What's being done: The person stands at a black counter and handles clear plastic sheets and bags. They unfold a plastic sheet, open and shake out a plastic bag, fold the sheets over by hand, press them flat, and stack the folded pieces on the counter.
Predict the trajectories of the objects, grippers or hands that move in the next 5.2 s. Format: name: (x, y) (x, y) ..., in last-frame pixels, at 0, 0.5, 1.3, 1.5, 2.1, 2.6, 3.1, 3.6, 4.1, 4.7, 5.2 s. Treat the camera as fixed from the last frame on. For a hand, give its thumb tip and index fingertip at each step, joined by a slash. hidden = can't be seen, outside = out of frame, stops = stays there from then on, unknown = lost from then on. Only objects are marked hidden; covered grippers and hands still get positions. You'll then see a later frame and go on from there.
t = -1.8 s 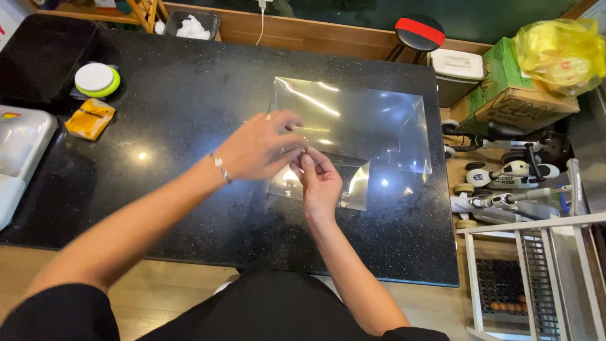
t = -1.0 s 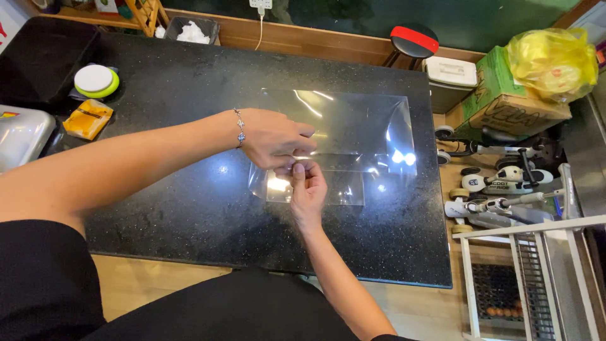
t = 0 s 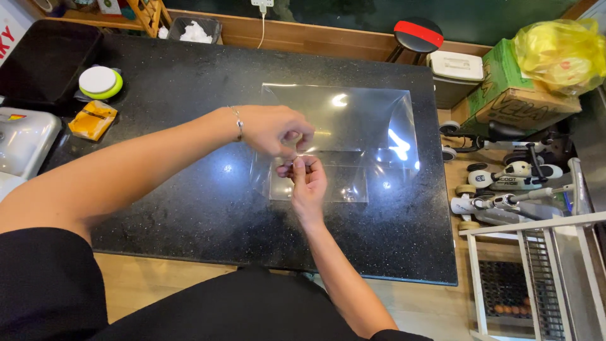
clear plastic box: (333, 142) (318, 139) (269, 113) (261, 153) (255, 153) (259, 163) (266, 156) (269, 162) (276, 163) (278, 165) (302, 197)
left hand: (289, 160)/(297, 146) (260, 136)/(229, 110) (219, 183)/(201, 150) (220, 220)/(201, 191) (201, 166)/(204, 180) (206, 137)/(204, 151) (219, 101)/(202, 100) (260, 103)/(258, 104) (248, 105)/(241, 108) (226, 116)/(227, 115) (210, 132)/(232, 146)
right hand: (298, 161)/(293, 161) (335, 173)/(337, 178) (343, 168)/(353, 142) (321, 209)/(327, 187) (317, 162)/(321, 173) (313, 131)/(319, 145) (306, 97)/(323, 98) (283, 107)/(289, 105) (304, 107)/(310, 106) (329, 138)/(342, 128) (345, 117)/(334, 121)

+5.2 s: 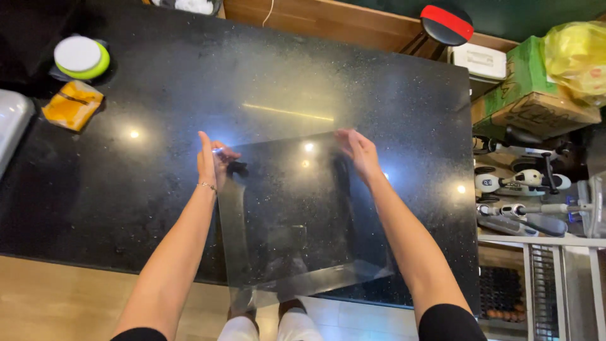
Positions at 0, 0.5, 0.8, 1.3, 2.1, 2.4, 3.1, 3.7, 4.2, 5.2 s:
clear plastic box: (298, 216) (302, 205) (297, 198) (306, 181) (180, 201) outside hidden hidden hidden hidden
left hand: (199, 133)/(224, 149) (199, 134)/(220, 145) (197, 162)/(201, 162) (260, 261)/(247, 231) (118, 307)/(145, 278) outside outside unknown
right hand: (355, 131)/(340, 132) (345, 117)/(340, 134) (357, 127)/(350, 134) (385, 219)/(355, 211) (257, 235)/(259, 197) (126, 319)/(124, 242) outside unknown

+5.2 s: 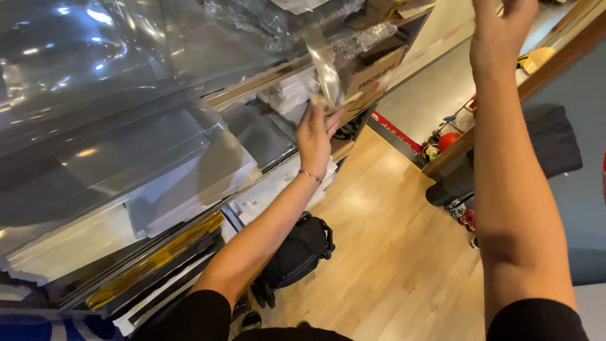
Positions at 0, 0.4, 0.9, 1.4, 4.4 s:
clear plastic box: (398, 24) (400, 27) (363, 65) (333, 13) hidden
left hand: (316, 107)/(318, 95) (344, 95)/(323, 64) (387, 113)/(363, 72) (170, 135)/(156, 110) outside
right hand: outside (509, 3)/outside (408, 35)/(407, 42) outside outside

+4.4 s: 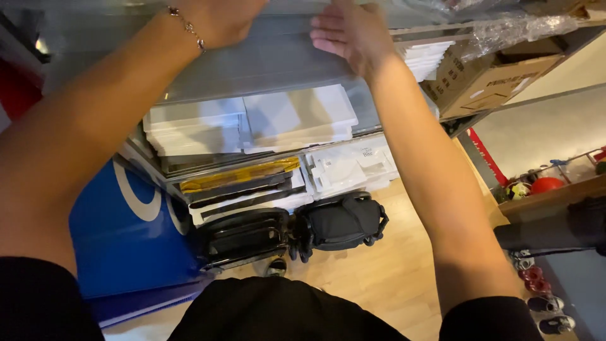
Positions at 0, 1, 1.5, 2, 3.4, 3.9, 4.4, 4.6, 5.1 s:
frosted plastic box sheet with rounded flaps: hidden hidden hidden hidden (302, 72) (324, 190) (417, 236) (500, 258) outside
left hand: (251, 12)/(250, 8) (251, 71)/(254, 59) (260, 95)/(265, 87) (278, 131)/(270, 117) unknown
right hand: outside/(323, 12) (346, 43)/(385, 2) (343, 57)/(380, 25) (347, 69)/(384, 42) (328, 82)/(323, 83) (418, 252)/(405, 238) (496, 289)/(511, 263) outside/(526, 327) outside

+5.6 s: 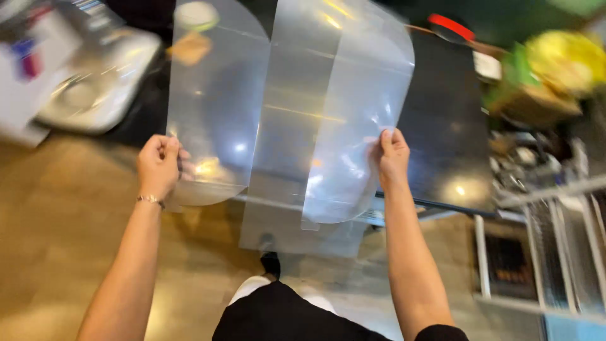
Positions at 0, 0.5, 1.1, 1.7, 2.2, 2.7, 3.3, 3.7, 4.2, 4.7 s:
frosted plastic box sheet with rounded flaps: (294, 118) (317, 135) (337, 128) (356, 141) (338, 149) (358, 112) (353, 160) (354, 163) (362, 159) (355, 172)
left hand: (174, 137)/(177, 144) (227, 128)/(227, 133) (275, 130)/(269, 136) (273, 135)/(269, 138) (271, 90)/(261, 64) (350, 151)/(350, 128) (326, 88)/(300, 82) (329, 96)/(338, 78) (360, 99)/(346, 73) (327, 88)/(318, 87)
right hand: (384, 129)/(378, 132) (348, 130)/(373, 123) (324, 155)/(353, 128) (437, 153)/(437, 150) (420, 184)/(424, 182) (353, 204)/(342, 210) (407, 106)/(418, 111) (399, 116)/(404, 94) (388, 103)/(407, 90) (409, 112)/(416, 116)

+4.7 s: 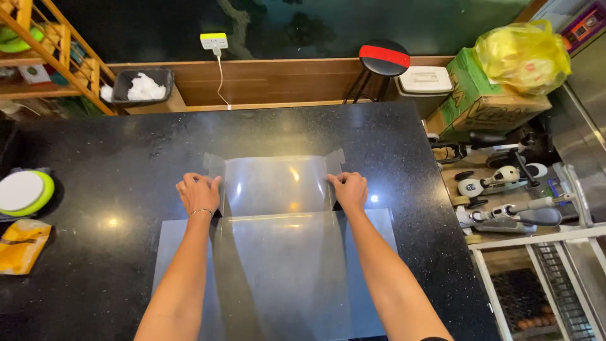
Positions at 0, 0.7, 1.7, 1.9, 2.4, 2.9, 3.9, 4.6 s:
frosted plastic box sheet with rounded flaps: (281, 277) (268, 249) (255, 248) (261, 248) (259, 248) (272, 250) (267, 244) (268, 244)
left hand: (219, 179)/(209, 180) (276, 315)/(253, 271) (280, 303)/(253, 264) (277, 309)/(254, 265) (275, 318)/(253, 267) (207, 285)/(167, 275) (261, 305)/(258, 273) (262, 306)/(250, 274)
right hand: (326, 177)/(338, 176) (358, 238)/(380, 234) (302, 235)/(315, 205) (278, 232)/(307, 199) (279, 274)/(307, 233) (330, 291)/(344, 274) (333, 283)/(338, 308) (199, 232)/(207, 203)

